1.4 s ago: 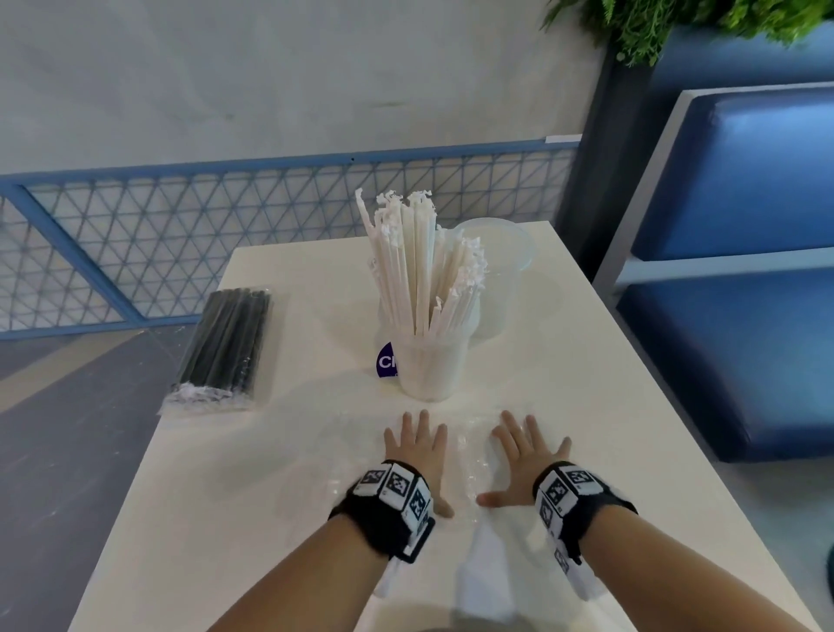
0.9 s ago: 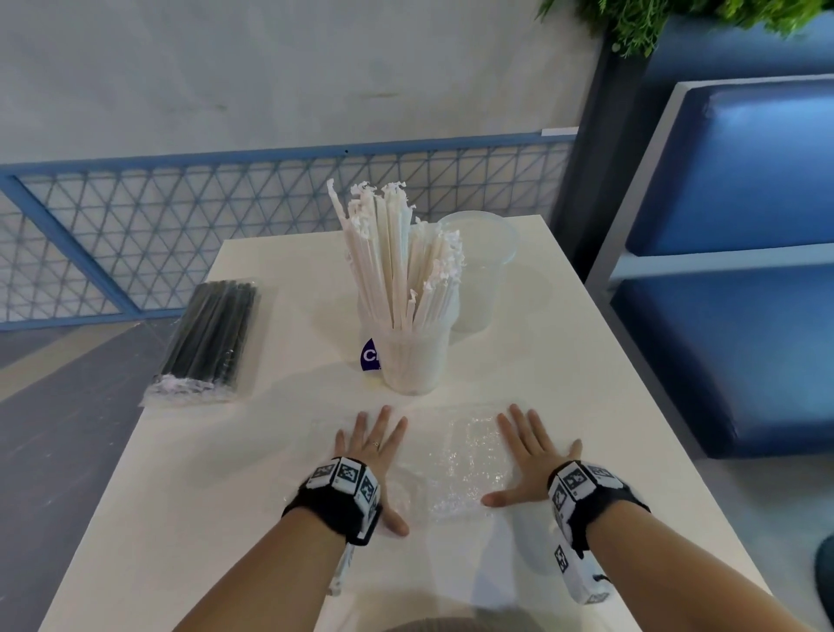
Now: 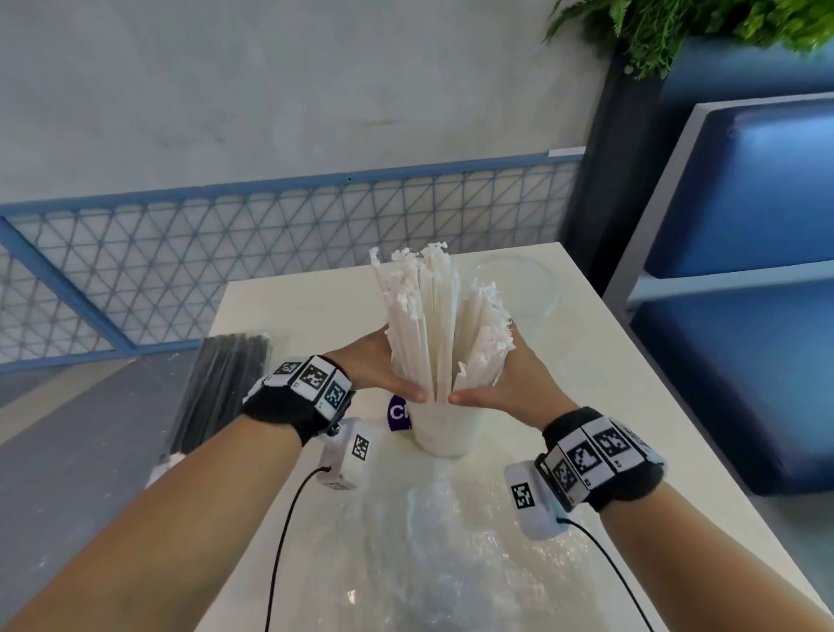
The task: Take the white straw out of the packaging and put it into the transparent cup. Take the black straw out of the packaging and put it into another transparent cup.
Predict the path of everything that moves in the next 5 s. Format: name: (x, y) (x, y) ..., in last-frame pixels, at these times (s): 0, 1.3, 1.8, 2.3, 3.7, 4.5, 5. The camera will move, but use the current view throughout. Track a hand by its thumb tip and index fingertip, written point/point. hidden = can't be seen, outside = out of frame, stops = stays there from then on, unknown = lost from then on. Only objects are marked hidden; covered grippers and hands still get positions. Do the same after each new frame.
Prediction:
transparent plastic cup: (517, 297) (517, 297) (517, 297) hidden (570, 374) stops
clear plastic black-straw bag: (215, 391) (215, 391) (215, 391) (215, 391) (215, 391) (224, 395) (235, 375)
left hand: (430, 402)/(423, 340) (466, 391)/(443, 317) (439, 380)/(383, 278) unknown
right hand: (442, 400)/(478, 309) (428, 375)/(461, 312) (477, 303)/(485, 274) unknown

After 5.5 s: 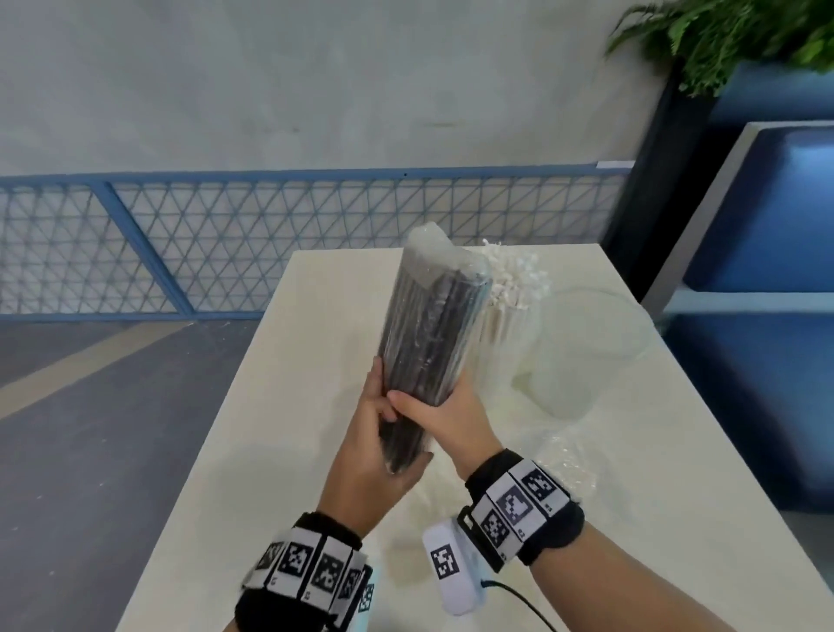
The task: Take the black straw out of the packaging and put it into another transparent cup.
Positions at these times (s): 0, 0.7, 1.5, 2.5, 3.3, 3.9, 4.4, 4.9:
clear plastic black-straw bag: (427, 341) (499, 417) (489, 425) (502, 422) (515, 425) (505, 426) (501, 426) (499, 421)
left hand: (431, 450)/(403, 394) (526, 436)/(477, 378) (500, 435)/(470, 385) (510, 448)/(480, 390) (516, 461)/(487, 390) (513, 460)/(477, 390) (514, 458)/(475, 375) (508, 450)/(481, 391)
right hand: (381, 399)/(407, 361) (570, 385)/(581, 349) (540, 347)/(561, 338) (597, 306)/(607, 291) (528, 310)/(539, 315) (526, 351)/(516, 359) (508, 389)/(473, 360) (514, 330)/(513, 330)

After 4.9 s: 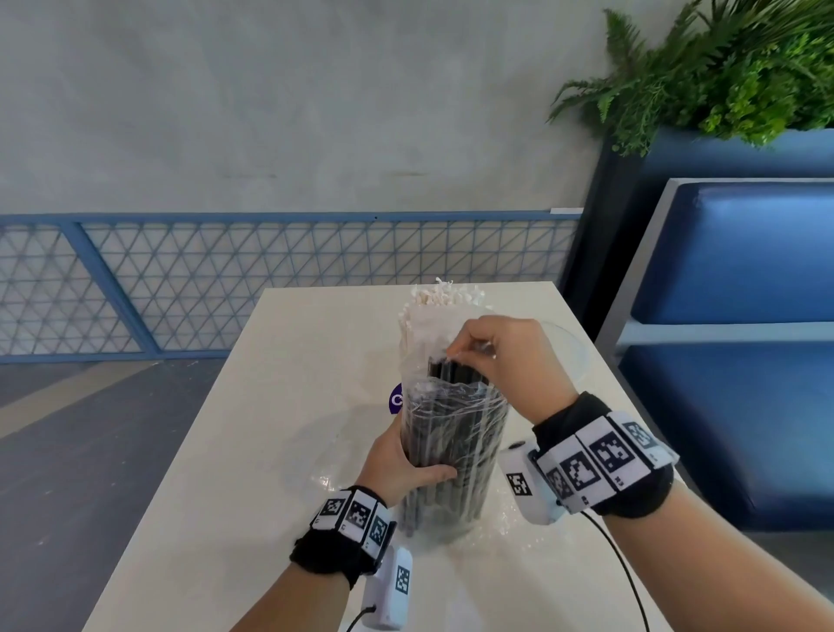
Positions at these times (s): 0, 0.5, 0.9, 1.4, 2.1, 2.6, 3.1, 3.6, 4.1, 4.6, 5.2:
bunch of black wrapped straws: (456, 371) (456, 353) (472, 364) (491, 339) (504, 315) (530, 300) (584, 294) (649, 291) (575, 314) (551, 338) (551, 338)
left hand: (456, 472)/(432, 417) (451, 473)/(428, 418) (473, 441)/(441, 361) (463, 418)/(438, 364) (469, 416)/(442, 359) (460, 415)/(435, 360) (453, 402)/(432, 360) (444, 392)/(426, 352) (459, 388)/(438, 347) (467, 394)/(439, 350) (469, 419)/(439, 371)
right hand: (453, 357)/(452, 357) (463, 352)/(493, 325) (447, 382)/(464, 354) (463, 335)/(471, 323) (472, 308)/(481, 296) (478, 313)/(486, 298) (556, 263)/(559, 268) (638, 246)/(637, 259) (543, 305)/(579, 294) (477, 349)/(501, 325) (477, 393)/(482, 366)

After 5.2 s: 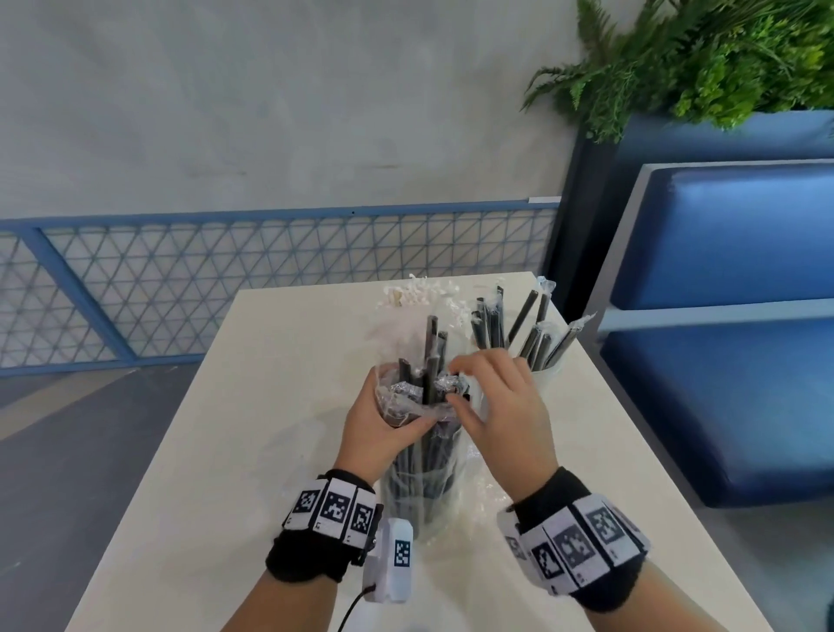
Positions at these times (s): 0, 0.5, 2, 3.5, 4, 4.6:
bunch of black wrapped straws: hidden hidden (456, 392) (492, 329) (538, 313) (636, 256)
left hand: (444, 419)/(412, 371) (450, 426)/(420, 371) (438, 426)/(396, 364) (438, 421)/(419, 372) (448, 420)/(410, 363) (428, 410)/(409, 365)
right hand: (450, 392)/(454, 365) (440, 410)/(461, 354) (426, 381)/(437, 371) (459, 329)/(474, 317) (533, 276)/(546, 273) (625, 223)/(645, 223)

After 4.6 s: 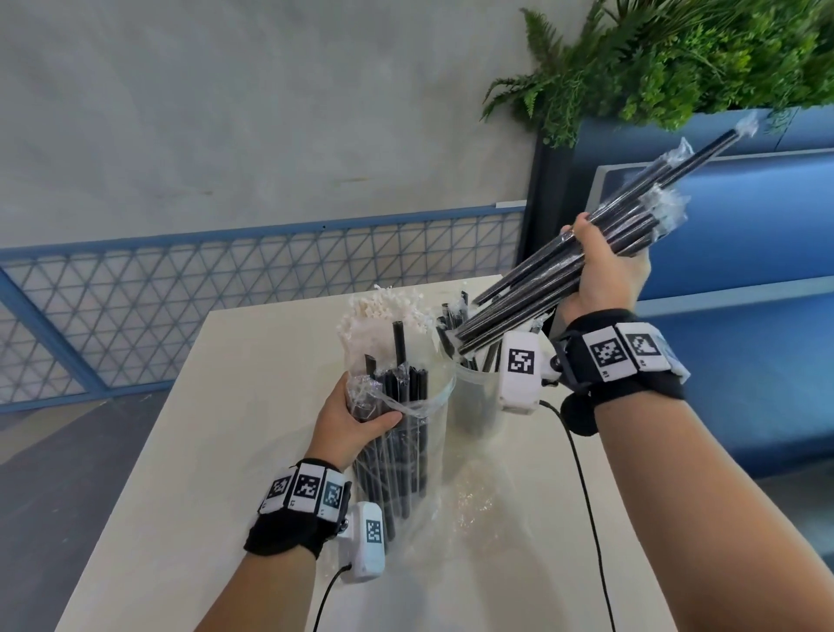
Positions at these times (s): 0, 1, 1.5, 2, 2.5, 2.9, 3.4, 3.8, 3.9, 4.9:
clear plastic black-straw bag: (400, 450) (414, 434) (408, 436) (411, 445) (409, 451) (407, 456) (402, 452) (410, 458) (411, 457) (403, 431)
bunch of black wrapped straws: (580, 254) (496, 320) hidden hidden hidden hidden hidden hidden hidden hidden
bunch of black wrapped straws: hidden hidden hidden hidden (425, 397) (423, 397) (435, 350) (438, 370) (436, 367) (507, 298)
left hand: (398, 417)/(377, 374) (414, 408)/(388, 364) (409, 402)/(382, 358) (417, 413)/(397, 373) (416, 429)/(394, 386) (412, 425)/(394, 379) (404, 413)/(391, 390) (409, 415)/(401, 381) (410, 415)/(404, 381) (399, 405)/(386, 380)
right hand: (567, 224)/(586, 223) (475, 313)/(465, 306) (437, 355)/(434, 355) (445, 368)/(443, 369) (405, 419)/(417, 375) (388, 408)/(406, 374) (419, 328)/(422, 322) (414, 372)/(416, 348) (410, 366)/(416, 340) (521, 245)/(526, 248)

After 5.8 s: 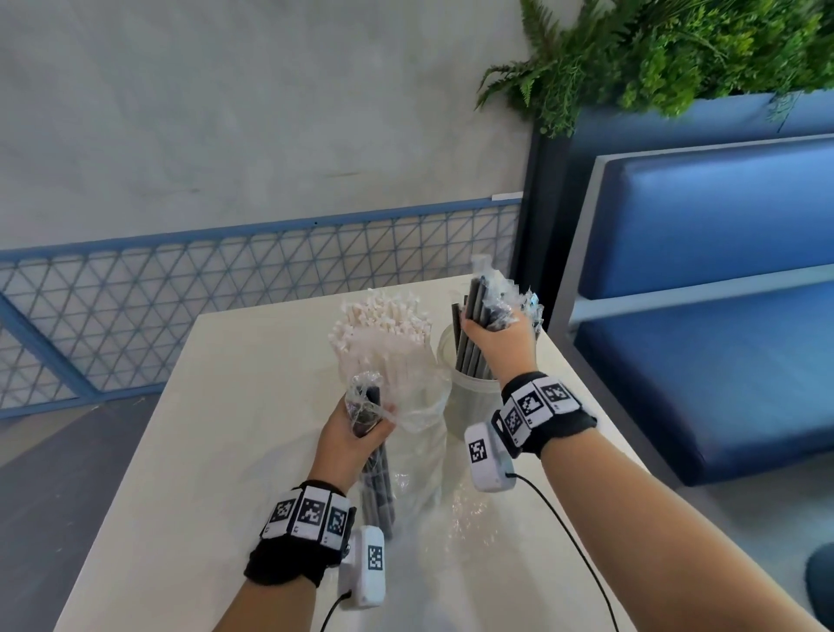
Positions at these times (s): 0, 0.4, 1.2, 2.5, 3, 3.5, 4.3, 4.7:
clear plastic black-straw bag: (403, 440) (402, 443) (404, 461) (408, 450) (394, 431) (365, 416) (418, 474) (414, 489)
bunch of black wrapped straws: (373, 456) (373, 458) (403, 434) (532, 276) (503, 304) (504, 331) hidden hidden
left hand: (395, 417)/(382, 391) (396, 421)/(384, 394) (430, 490)/(403, 383) (381, 430)/(397, 419) (362, 406)/(383, 410) (346, 408)/(358, 405) (352, 455)/(328, 434) (297, 469)/(314, 489)
right hand: (464, 318)/(475, 311) (451, 328)/(494, 293) (373, 454)/(389, 435) (555, 209)/(555, 213) (491, 275)/(497, 265) (470, 344)/(508, 306) (484, 450)/(476, 449) (494, 446)/(525, 410)

